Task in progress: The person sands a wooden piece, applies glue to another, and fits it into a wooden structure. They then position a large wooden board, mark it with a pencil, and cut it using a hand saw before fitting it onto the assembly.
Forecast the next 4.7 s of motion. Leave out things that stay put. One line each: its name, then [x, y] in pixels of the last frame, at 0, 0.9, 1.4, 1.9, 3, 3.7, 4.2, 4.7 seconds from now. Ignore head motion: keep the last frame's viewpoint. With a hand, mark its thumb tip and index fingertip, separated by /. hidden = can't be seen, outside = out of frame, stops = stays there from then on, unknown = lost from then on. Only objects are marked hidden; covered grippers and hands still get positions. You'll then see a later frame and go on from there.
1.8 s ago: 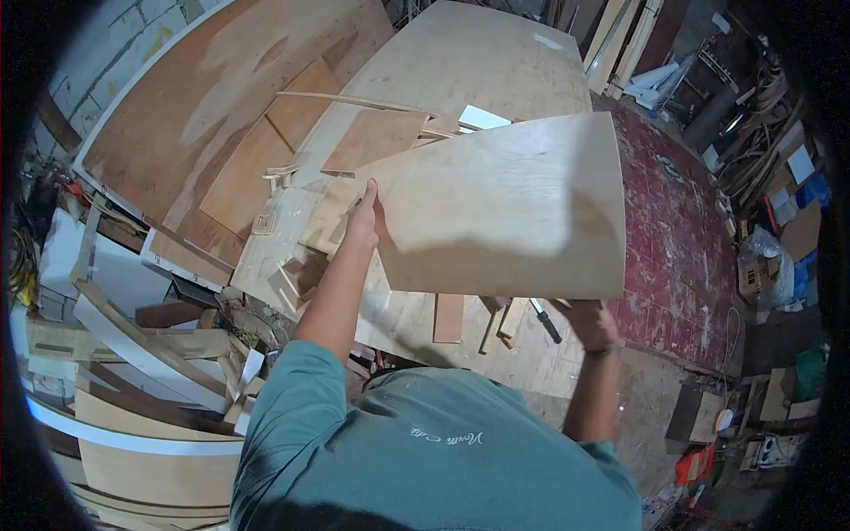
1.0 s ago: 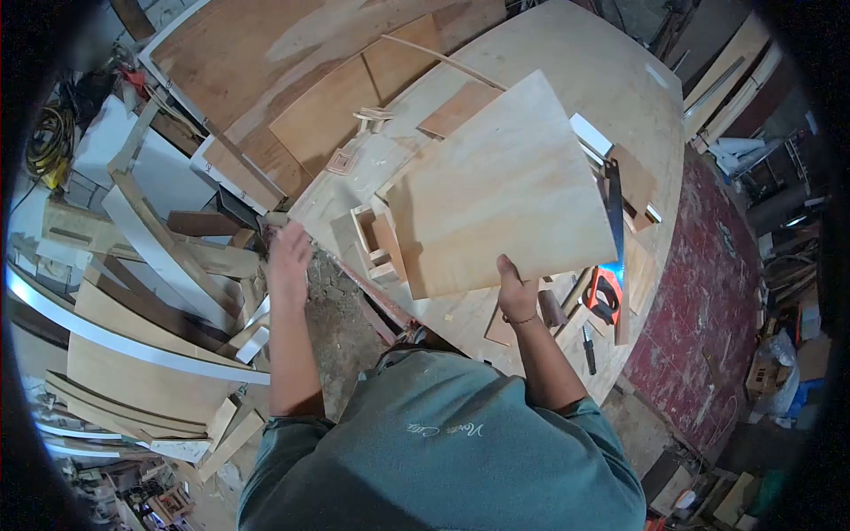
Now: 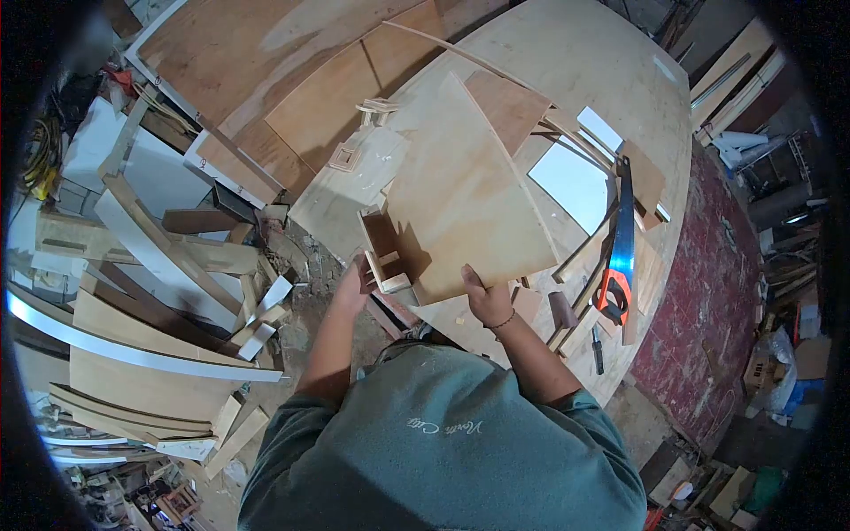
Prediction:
large pale plywood board: [462, 199] [410, 212] [395, 215] [391, 215] [559, 233] [672, 294] [655, 291] [603, 262]
left hand: [359, 251]/[376, 250] [363, 253]/[377, 251] [370, 257]/[382, 255] [369, 258]/[379, 255] [404, 297]/[377, 277] [416, 286]/[384, 282] [401, 290]/[381, 276] [411, 297]/[382, 284]
right hand: [465, 271]/[464, 264] [416, 306]/[426, 260] [407, 312]/[416, 254] [402, 309]/[412, 262] [542, 305]/[544, 299] [670, 342]/[664, 333] [664, 330]/[658, 329] [618, 299]/[614, 299]

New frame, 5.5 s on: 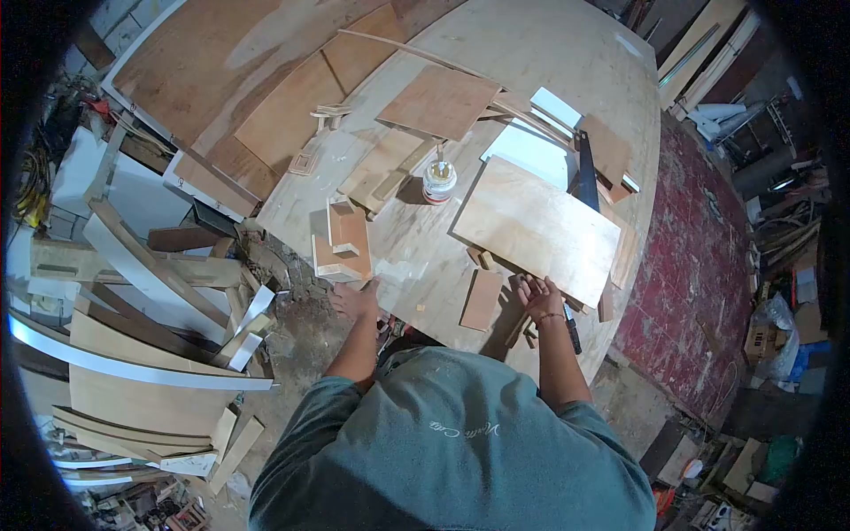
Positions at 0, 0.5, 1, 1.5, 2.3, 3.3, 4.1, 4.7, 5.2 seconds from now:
large pale plywood board: [538, 230] [537, 228] [537, 228] [542, 229] [549, 243] [572, 266] [573, 293] [570, 303] [585, 313]
small wooden box assembly: [343, 244] [340, 259] [373, 250] stops
left hand: [377, 281]/[336, 285] [368, 297]/[330, 293] [378, 301]/[340, 282] [375, 302]/[343, 291] [422, 302]/[410, 286] [504, 227]/[513, 233] [598, 342]/[596, 271] [552, 302]/[545, 284] [531, 281]/[527, 278]
right hand: [547, 275]/[536, 277] [551, 283]/[542, 283] [549, 282]/[538, 283] [575, 293]/[570, 294] [598, 315]/[601, 307] [626, 310]/[619, 323] [594, 322]/[585, 333] [622, 337]/[609, 346] [651, 349]/[644, 356]

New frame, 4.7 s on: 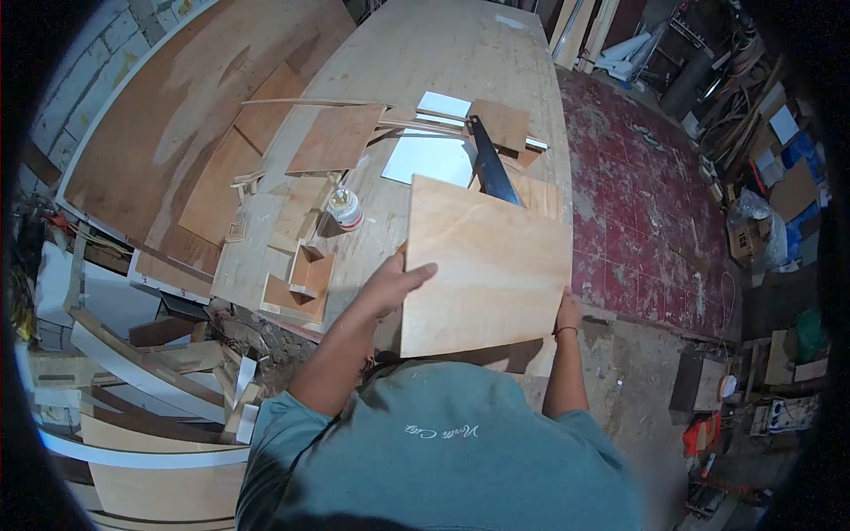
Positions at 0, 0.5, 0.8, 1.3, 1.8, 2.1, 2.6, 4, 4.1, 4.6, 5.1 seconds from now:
large pale plywood board: [486, 269] [500, 271] [506, 278] [513, 280] [463, 208] [421, 178] [383, 172] [465, 189] [464, 195] stops
left hand: [434, 267]/[432, 256] [416, 257]/[422, 259] [421, 263]/[430, 270] [425, 282]/[449, 279] [377, 246]/[378, 237] [340, 234]/[339, 222] [302, 242]/[298, 234] [424, 184]/[430, 190] [420, 190]/[413, 191] [438, 307]/[404, 282] [436, 308]/[407, 285]
right hand: [567, 286]/[561, 301] [600, 285]/[599, 295] [606, 296]/[605, 303] [605, 300]/[603, 313] [617, 292]/[609, 286] [509, 314]/[513, 304] [472, 298]/[496, 284] [528, 333]/[532, 326] [528, 324]/[533, 317] [511, 270]/[537, 259] [507, 262]/[530, 266]

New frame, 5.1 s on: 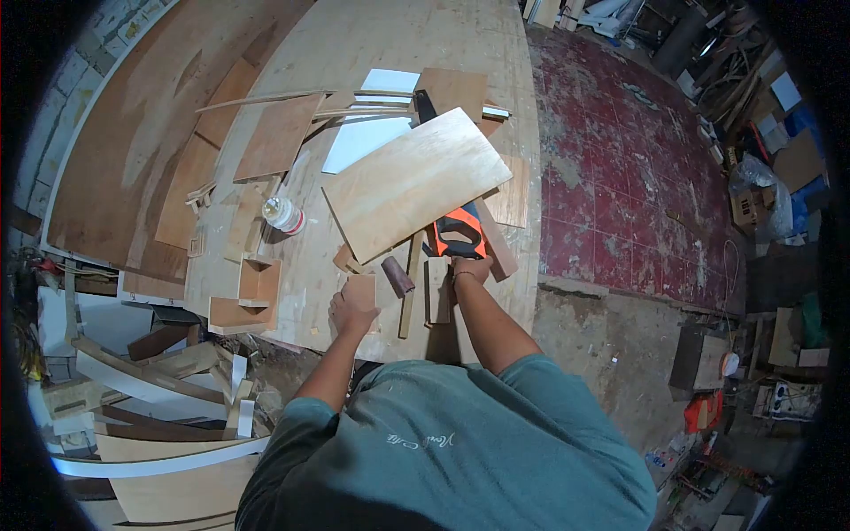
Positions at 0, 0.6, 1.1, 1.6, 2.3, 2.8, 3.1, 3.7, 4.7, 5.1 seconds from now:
small square plywood piece with one white face: [467, 260] [448, 290] [401, 289] [304, 300] [278, 272] [257, 278] [261, 276] [282, 277] [280, 269] [259, 279]
left hand: [378, 313]/[346, 290] [369, 313]/[342, 292] [366, 293]/[377, 286] [302, 321]/[301, 313] [227, 381]/[236, 371] [188, 350]/[195, 342] [191, 345]/[197, 337] [201, 343]/[204, 336] [189, 348]/[190, 340] [188, 352]/[189, 346]
right hand: [455, 256]/[485, 258] [470, 296]/[469, 299] [424, 304]/[426, 289] [302, 353]/[310, 306] [267, 292]/[271, 285] [250, 287]/[253, 293] [249, 285]/[261, 284] [277, 281]/[281, 278] [274, 285]/[279, 290] [251, 310]/[264, 277]

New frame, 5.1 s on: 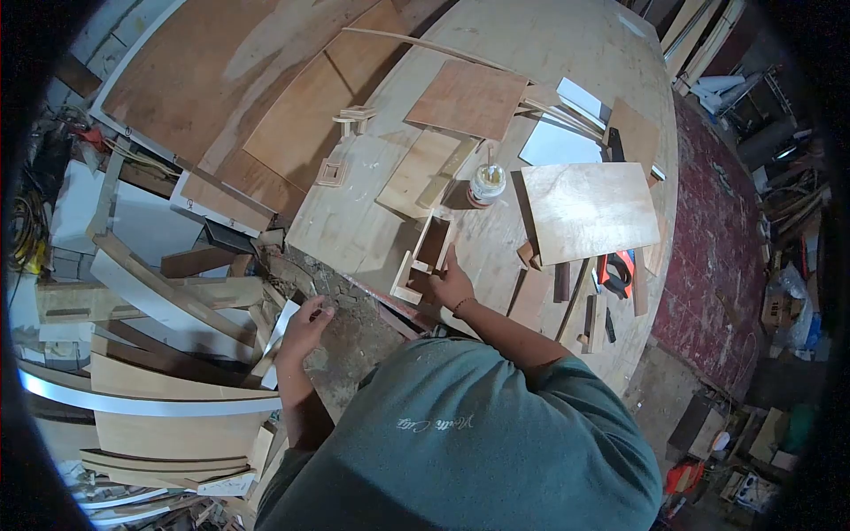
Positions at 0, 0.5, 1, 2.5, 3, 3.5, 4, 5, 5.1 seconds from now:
small square plywood piece with one white face: [445, 246] [455, 244] [552, 215] stops
small rectangular brown plywood piece: [531, 296] [531, 296] [531, 296] [438, 253] stops
left hand: [331, 311]/[321, 300] [344, 314]/[335, 301] [384, 314]/[375, 305] [389, 330]/[375, 316] [392, 334]/[375, 322] stops
right hand: [434, 279]/[458, 246] [443, 253]/[460, 242] [541, 279]/[572, 272] [435, 263]/[442, 248] [436, 259]/[444, 248] [436, 249]/[446, 249] [435, 247]/[447, 237] stops

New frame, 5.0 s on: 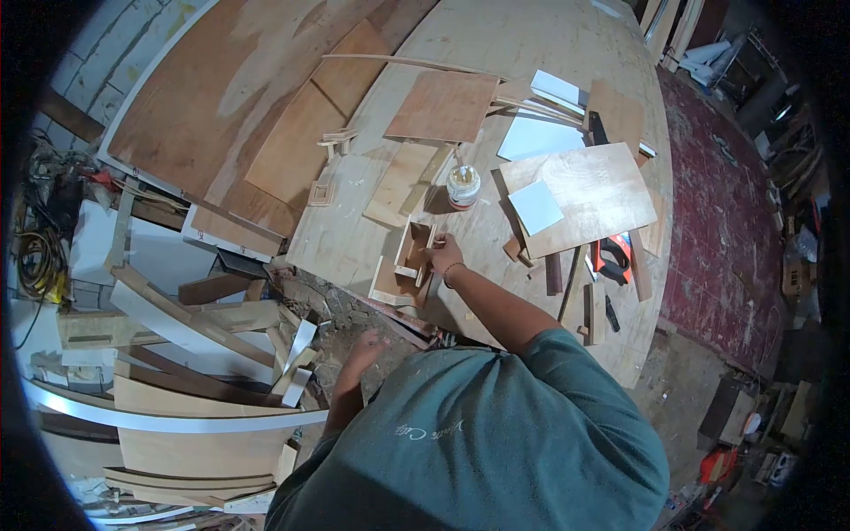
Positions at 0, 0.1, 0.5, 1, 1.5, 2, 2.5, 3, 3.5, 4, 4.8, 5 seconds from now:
small rectangular brown plywood piece: [425, 256] [427, 256] [440, 244] [429, 249] [429, 250] [429, 250] [427, 251] [439, 261] [446, 302] [531, 284] [633, 320] [628, 303]
left hand: [386, 340]/[375, 331] [388, 342]/[376, 332] [385, 346]/[374, 336] [383, 349]/[373, 340] [385, 342]/[375, 334] [385, 344]/[374, 335] [384, 336]/[375, 324] [390, 337]/[379, 326] [366, 309]/[362, 299] [489, 279]/[487, 270] [543, 240]/[529, 197] [543, 233]/[532, 188]
right hand: [420, 251]/[433, 241] [422, 250]/[436, 239] [438, 244]/[451, 241] [426, 245]/[436, 240] [421, 249]/[434, 243] [437, 243]/[433, 245] [429, 250]/[429, 250] [439, 262]/[447, 258] [442, 317]/[446, 304] [531, 295]/[539, 289] [639, 328]/[644, 325] [635, 311]/[640, 306]

